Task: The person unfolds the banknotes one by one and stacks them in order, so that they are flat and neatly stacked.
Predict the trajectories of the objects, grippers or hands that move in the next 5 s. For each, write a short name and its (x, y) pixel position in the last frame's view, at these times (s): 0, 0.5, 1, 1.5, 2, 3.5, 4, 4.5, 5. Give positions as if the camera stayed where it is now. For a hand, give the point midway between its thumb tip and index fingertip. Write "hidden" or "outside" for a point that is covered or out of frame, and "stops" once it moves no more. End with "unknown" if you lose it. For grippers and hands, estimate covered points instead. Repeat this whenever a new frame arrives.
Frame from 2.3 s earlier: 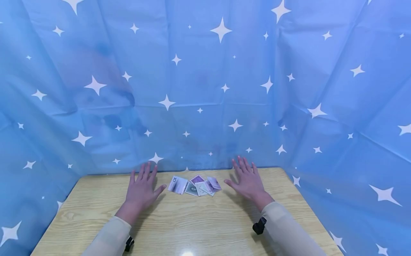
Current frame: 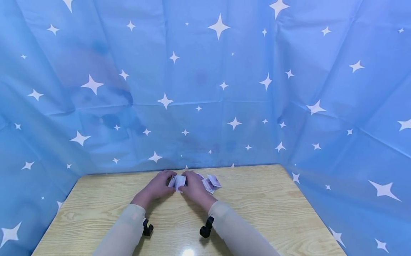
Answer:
blue-white 10 banknote: (178, 182) (178, 184) (181, 189) (188, 196) (189, 193) (195, 199) stops
left hand: (181, 182) (179, 179) (183, 183) (190, 190) (191, 187) (196, 192) stops
right hand: (185, 182) (186, 179) (189, 182) (197, 189) (201, 194) (204, 189) (203, 190) stops

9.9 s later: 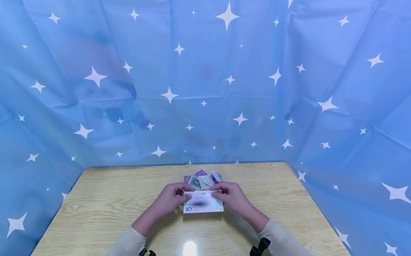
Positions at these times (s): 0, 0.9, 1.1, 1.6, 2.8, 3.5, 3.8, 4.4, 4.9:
left hand: (198, 195) (197, 200) (197, 200) (196, 200) (194, 202) (194, 202) (195, 197) (214, 171) (220, 176)
right hand: (216, 193) (214, 199) (213, 199) (212, 200) (213, 201) (213, 200) (218, 197) (227, 177) (222, 177)

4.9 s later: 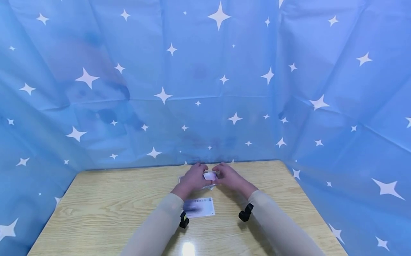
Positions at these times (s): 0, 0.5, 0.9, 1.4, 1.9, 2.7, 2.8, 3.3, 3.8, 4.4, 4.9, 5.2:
purple 5 banknote: (210, 177) (210, 178) (211, 177) (212, 177) (212, 178) (203, 176) (204, 176) (206, 182) (204, 186) (200, 181) (203, 182) (203, 183)
left hand: (216, 176) (216, 179) (216, 179) (217, 175) (214, 173) (205, 171) (205, 173) (210, 182) (207, 178) (201, 175) (201, 182) (201, 186)
right hand: (218, 176) (218, 178) (218, 178) (221, 174) (220, 174) (217, 177) (217, 176) (214, 173) (211, 176) (210, 183) (212, 178) (211, 178)

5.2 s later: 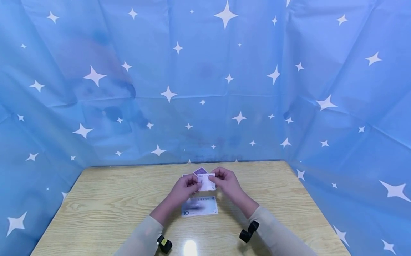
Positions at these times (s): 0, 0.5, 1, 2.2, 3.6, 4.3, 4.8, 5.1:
purple 5 banknote: (207, 182) (202, 187) (201, 187) (202, 185) (200, 195) (200, 200) (199, 204) (199, 205)
left hand: (205, 184) (205, 179) (205, 180) (203, 180) (195, 189) (195, 195) (195, 198) (194, 199)
right hand: (214, 177) (210, 181) (211, 179) (212, 177) (218, 186) (217, 192) (215, 195) (215, 197)

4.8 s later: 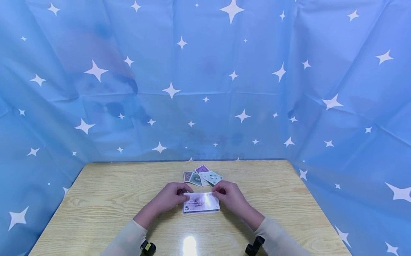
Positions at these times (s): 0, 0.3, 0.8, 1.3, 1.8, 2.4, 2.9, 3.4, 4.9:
left hand: (196, 196) (196, 197) (194, 199) (194, 200) (194, 200) (196, 195) (207, 180) (216, 175) (220, 174)
right hand: (217, 193) (217, 195) (216, 197) (217, 198) (217, 197) (220, 191) (225, 178) (223, 180) (223, 183)

